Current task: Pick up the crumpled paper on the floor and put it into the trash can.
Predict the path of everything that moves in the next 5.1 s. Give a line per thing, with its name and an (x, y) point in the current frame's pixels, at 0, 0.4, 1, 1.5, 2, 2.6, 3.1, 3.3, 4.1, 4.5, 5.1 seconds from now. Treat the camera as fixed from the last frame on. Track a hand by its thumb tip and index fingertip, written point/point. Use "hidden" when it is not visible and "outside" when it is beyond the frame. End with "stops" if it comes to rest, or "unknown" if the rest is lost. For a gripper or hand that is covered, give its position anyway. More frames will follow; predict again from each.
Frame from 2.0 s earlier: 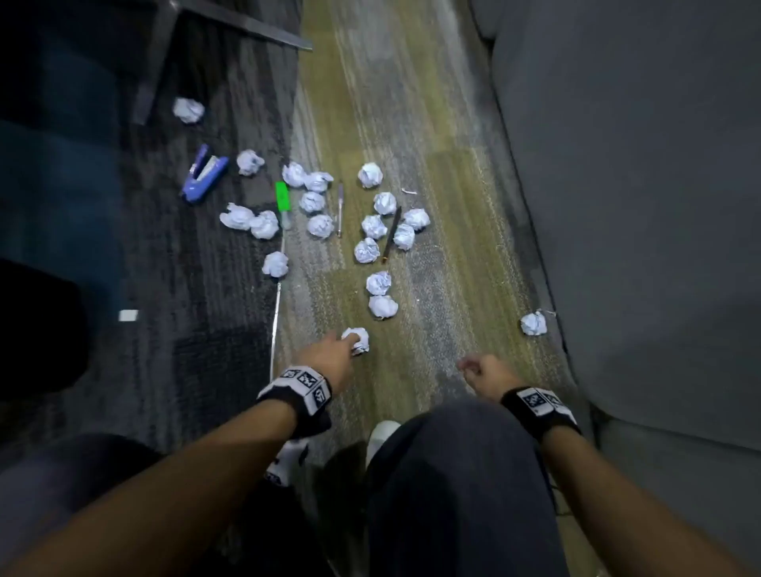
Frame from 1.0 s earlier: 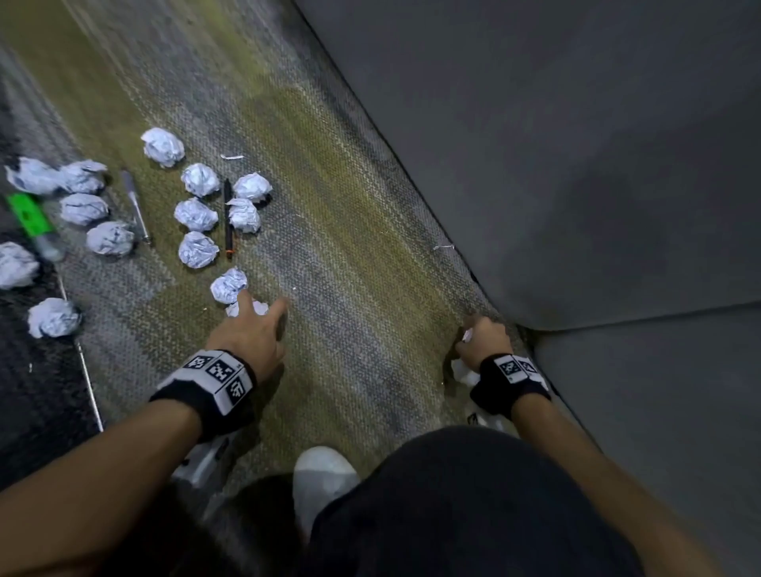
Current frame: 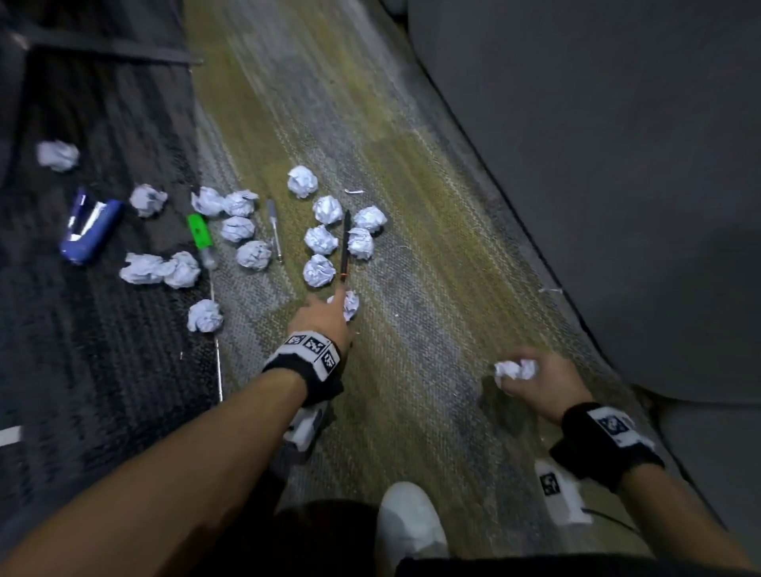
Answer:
crumpled white paper ball: (346, 305) (317, 315) (345, 292) (282, 298) (268, 307) (225, 313) outside outside hidden hidden hidden
crumpled white paper ball: (319, 271) (319, 271) (323, 276) (257, 297) (245, 294) hidden hidden hidden hidden hidden hidden
crumpled white paper ball: (204, 315) (204, 315) (204, 315) (204, 315) (211, 309) outside outside outside hidden hidden hidden
crumpled white paper ball: (515, 371) (375, 266) (391, 252) (358, 225) (360, 272) (246, 304) outside outside hidden hidden hidden
crumpled white paper ball: (359, 243) (359, 243) (388, 226) (384, 239) (380, 254) (290, 268) outside outside hidden hidden hidden
crumpled white paper ball: (370, 219) (370, 219) (370, 219) (362, 200) (374, 223) (265, 238) outside outside hidden hidden hidden
left hand: (350, 329)/(340, 282) (325, 333)/(312, 304) (343, 308)/(338, 280) (285, 316)/(277, 292) (249, 330)/(254, 300) (219, 338)/(215, 301) outside outside outside (170, 294)/(176, 283) (170, 278)/(163, 253)
right hand: (496, 379)/(502, 367) (372, 290)/(361, 228) (386, 280)/(378, 243) (363, 254)/(359, 226) (372, 281)/(364, 250) (277, 301)/(261, 268) outside outside outside (341, 253)/(338, 261) (255, 265)/(239, 257)

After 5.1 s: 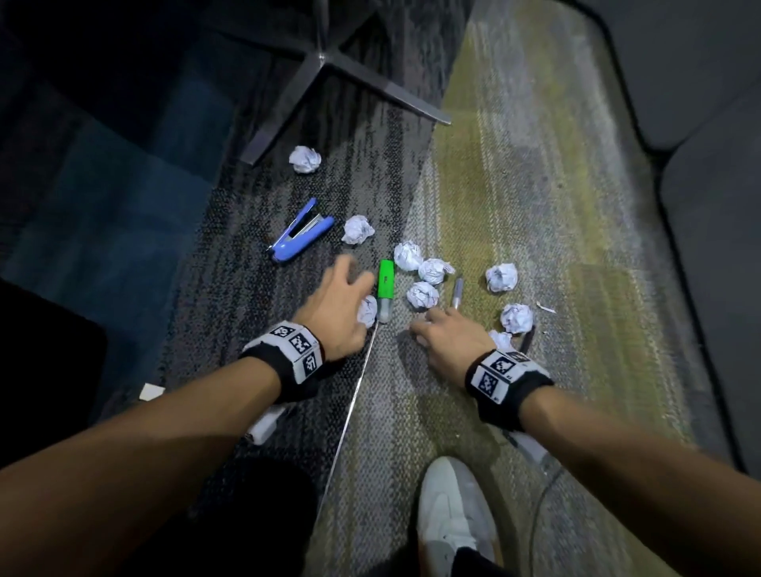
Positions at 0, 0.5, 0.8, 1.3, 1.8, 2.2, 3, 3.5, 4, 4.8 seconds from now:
crumpled white paper ball: (501, 277) (501, 277) (501, 277) (501, 277) (501, 277) (500, 271) (499, 260) (511, 266) (155, 142) hidden
crumpled white paper ball: (435, 270) (435, 270) (433, 274) (418, 272) (434, 276) (449, 279) (455, 281) (460, 283) (131, 216) hidden
crumpled white paper ball: (408, 256) (408, 256) (408, 256) (402, 255) (419, 275) (477, 263) (475, 264) (475, 264) (65, 159) hidden
crumpled white paper ball: (366, 310) (342, 291) hidden hidden hidden hidden hidden hidden hidden hidden
crumpled white paper ball: (358, 230) (358, 230) (360, 228) (387, 224) (394, 252) (406, 243) (415, 245) (383, 252) outside hidden
left hand: (358, 326)/(365, 300) (349, 296)/(342, 269) (362, 276)/(378, 234) (385, 260)/(381, 247) (417, 260)/(389, 248) (419, 253)/(401, 245) (432, 256)/(422, 249) (384, 220)/(398, 251) outside outside
right hand: (430, 345)/(416, 328) (420, 324)/(408, 302) (432, 289)/(439, 254) (434, 278)/(417, 261) (406, 287)/(397, 239) (453, 279)/(459, 233) (485, 288)/(475, 277) (471, 277)/(458, 246) outside outside

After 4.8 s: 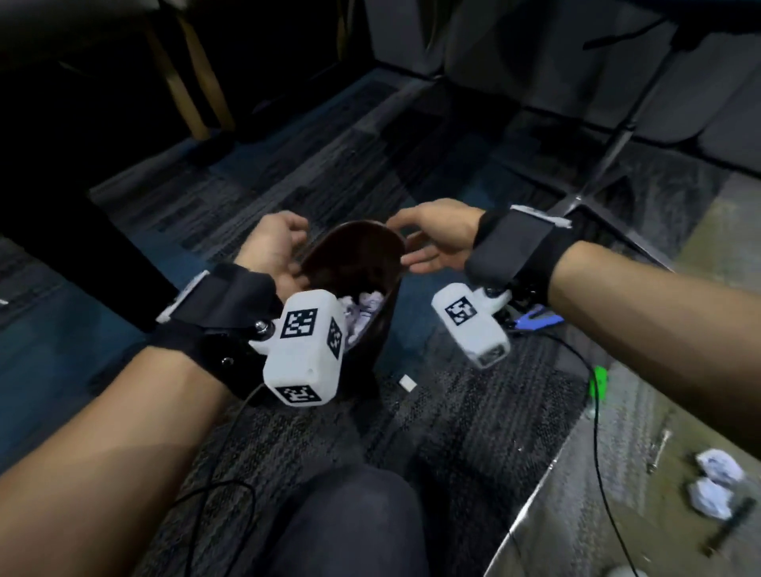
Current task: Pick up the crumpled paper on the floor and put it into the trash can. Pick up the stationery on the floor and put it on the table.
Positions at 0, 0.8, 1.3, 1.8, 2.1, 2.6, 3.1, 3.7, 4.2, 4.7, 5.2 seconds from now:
crumpled white paper ball: (710, 498) (710, 498) (697, 488) (690, 477) (687, 472) (696, 474) (638, 200) hidden hidden hidden hidden
crumpled white paper ball: (719, 466) (721, 464) (711, 474) (693, 460) (687, 455) (698, 457) (650, 183) hidden hidden hidden hidden
crumpled white paper ball: (552, 266) (552, 266) (552, 266) (552, 266) (557, 265) (660, 338) (613, 204) hidden hidden hidden hidden
small white eraser: (408, 383) (408, 383) (408, 383) (408, 383) (408, 383) (408, 383) (408, 383) (408, 383) (424, 370) (440, 357) hidden
left hand: (313, 223)/(327, 228) (576, 420)/(573, 423) (597, 431)/(591, 434) (581, 315)/(574, 297) (562, 291)/(561, 273) (666, 336)/(660, 344) (649, 166)/(662, 201) (374, 232)/(352, 237) (477, 345)/(476, 344) (446, 363)/(456, 358) (541, 328)/(518, 314)
right hand: (384, 223)/(392, 229) (726, 464)/(743, 455) (687, 490)/(711, 471) (699, 488)/(697, 466) (696, 483)/(686, 456) (702, 481)/(694, 455) (631, 205)/(639, 177) (376, 229)/(357, 207) (633, 335)/(632, 345) (620, 356)/(616, 361) (612, 370)/(641, 386)

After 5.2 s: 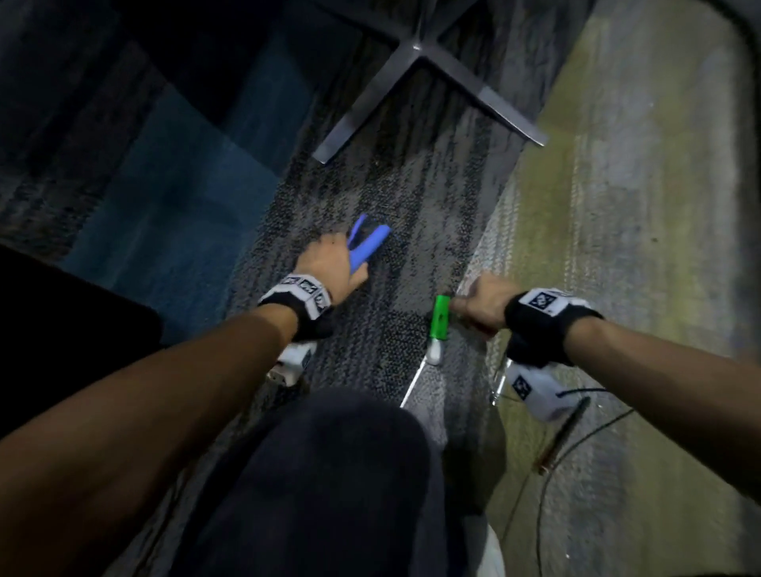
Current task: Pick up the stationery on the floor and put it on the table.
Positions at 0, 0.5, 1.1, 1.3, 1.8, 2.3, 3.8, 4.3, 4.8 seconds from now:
blue stapler: (364, 246) (416, 248) (494, 267) (499, 277) (513, 212) (507, 11) hidden hidden hidden
green highlighter: (439, 326) (537, 288) (613, 398) (579, 399) (629, 264) outside hidden hidden hidden
silver-grey pen: (502, 378) (502, 378) (545, 340) (561, 325) (611, 280) (760, 137) hidden hidden hidden
black pen with orange clip: (564, 435) (564, 435) (564, 435) (559, 440) (592, 278) outside hidden hidden hidden
left hand: (365, 267)/(340, 250) (424, 259)/(414, 283) (496, 274)/(483, 294) (499, 285)/(489, 303) (526, 218)/(485, 238) outside/(476, 90) unknown
right hand: (446, 305)/(475, 319) (508, 297)/(529, 313) (584, 405)/(602, 427) (554, 414)/(577, 423) (588, 262)/(595, 278) (710, 105)/(759, 105) unknown

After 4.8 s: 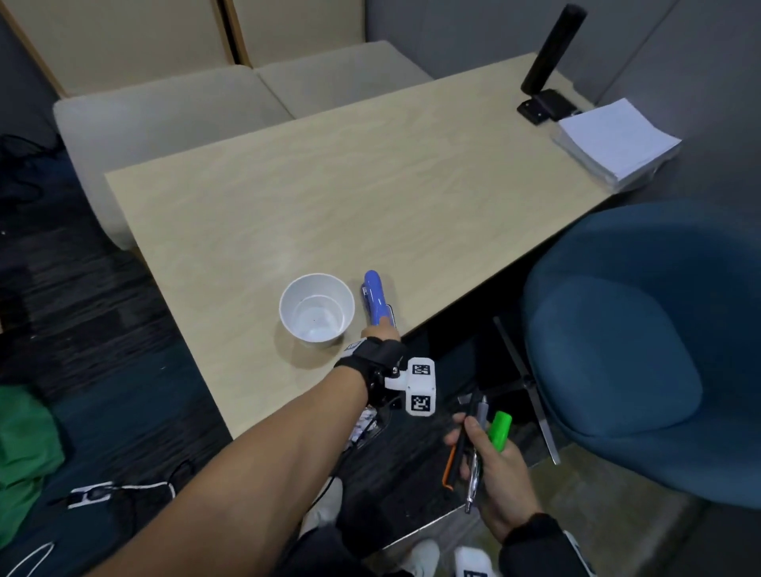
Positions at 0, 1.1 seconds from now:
blue stapler: (377, 300) (361, 288)
green highlighter: (499, 432) (367, 301)
silver-grey pen: (477, 456) (359, 326)
black pen with orange clip: (459, 444) (318, 303)
left hand: (388, 320)/(387, 333) (278, 399)/(288, 379)
right hand: (470, 416)/(451, 419) (338, 310)/(340, 319)

